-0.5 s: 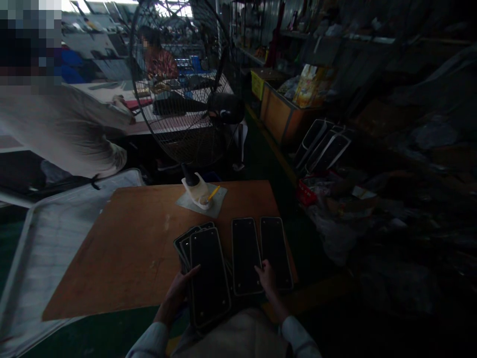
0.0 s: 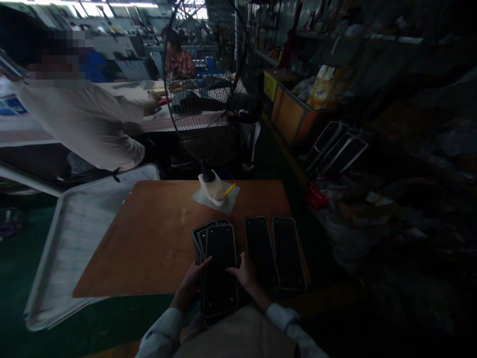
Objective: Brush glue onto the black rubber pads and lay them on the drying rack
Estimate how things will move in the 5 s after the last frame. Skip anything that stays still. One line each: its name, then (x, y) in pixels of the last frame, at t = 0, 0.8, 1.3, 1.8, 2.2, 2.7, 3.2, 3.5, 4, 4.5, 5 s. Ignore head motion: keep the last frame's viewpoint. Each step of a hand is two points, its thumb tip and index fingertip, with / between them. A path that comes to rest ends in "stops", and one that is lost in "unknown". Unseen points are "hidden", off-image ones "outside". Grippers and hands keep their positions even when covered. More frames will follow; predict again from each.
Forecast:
stack of black rubber pads: (203, 261) (175, 263) (165, 275) (165, 278) (148, 269) (130, 280) (122, 286) (116, 283) (104, 263) (94, 264) (96, 257)
black rubber pad: (221, 268) (205, 267) (227, 257) (228, 252) stops
black rubber pad: hidden (190, 247) (188, 263) (192, 263) (184, 261) (209, 250) (197, 253) stops
left hand: (212, 257)/(214, 257) (183, 252)/(183, 254) (175, 251)/(177, 251) (177, 250)/(179, 253) (161, 248)/(168, 249) (144, 245)/(148, 244) (138, 244)/(144, 243) (130, 250)/(140, 245) (114, 251)/(122, 248) (105, 251)/(115, 247) (103, 247)/(111, 249)
right hand: (230, 269)/(238, 259) (216, 265)/(219, 264) (240, 246)/(239, 248) (200, 265)/(204, 255) (189, 258)/(193, 258) (211, 245)/(215, 248) (188, 250)/(194, 245) (152, 253)/(161, 252) (164, 254)/(170, 258) (128, 259)/(136, 249) (125, 249)/(132, 246)

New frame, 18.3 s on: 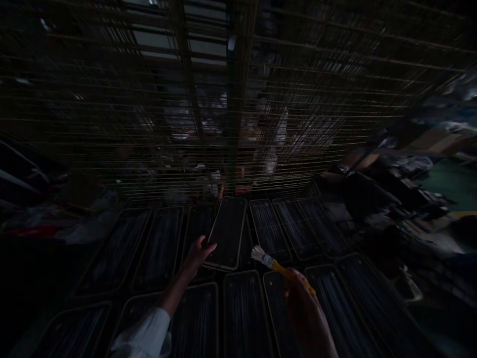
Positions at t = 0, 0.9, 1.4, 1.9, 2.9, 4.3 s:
yellow-handled glue brush: (279, 268) (241, 204) (234, 236) (238, 211) (230, 206) (233, 254)
left hand: (216, 242)/(211, 237) (201, 255)/(199, 255) (201, 258)/(199, 256) (201, 258)/(198, 257) stops
right hand: (298, 279)/(293, 273) (240, 205)/(237, 204) (234, 241)/(230, 238) (238, 212)/(235, 211) (229, 206)/(227, 205) (236, 255)/(233, 253)

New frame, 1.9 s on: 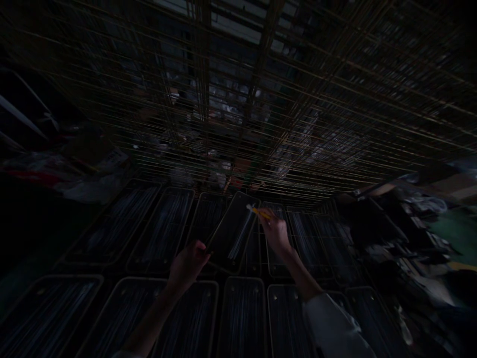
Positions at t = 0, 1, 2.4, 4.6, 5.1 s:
black rubber pad: (233, 232) (232, 232) (234, 232) (109, 179) (116, 213)
yellow-handled glue brush: (260, 213) (251, 204) (250, 261) hidden (241, 273)
left hand: (207, 252)/(204, 251) (205, 254)/(204, 252) (206, 257)/(204, 254) (57, 177)/(54, 171) (69, 242)/(58, 239)
right hand: (260, 215)/(256, 212) (250, 205)/(246, 203) (254, 263)/(249, 260) unknown

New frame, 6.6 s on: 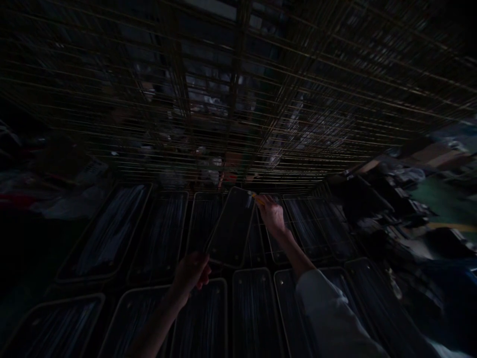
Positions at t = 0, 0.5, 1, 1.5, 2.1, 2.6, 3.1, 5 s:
black rubber pad: (232, 227) (231, 226) (229, 227) (230, 226) (229, 227) (229, 227) (230, 228) (169, 230)
yellow-handled glue brush: (260, 199) (248, 265) (253, 197) (241, 258) (240, 208) (239, 227) (248, 252) (269, 257)
left hand: (211, 252)/(207, 264) (211, 254)/(207, 264) (211, 254)/(207, 265) (210, 254)/(206, 264) (210, 253)/(206, 264) (209, 255)/(205, 264) (212, 255)/(207, 263) (142, 259)/(135, 255)
right hand: (257, 201)/(255, 198) (250, 270)/(244, 266) (253, 199)/(249, 196) (245, 263)/(238, 258) (240, 212)/(235, 209) (239, 232)/(235, 229) (251, 259)/(245, 255) (277, 262)/(275, 255)

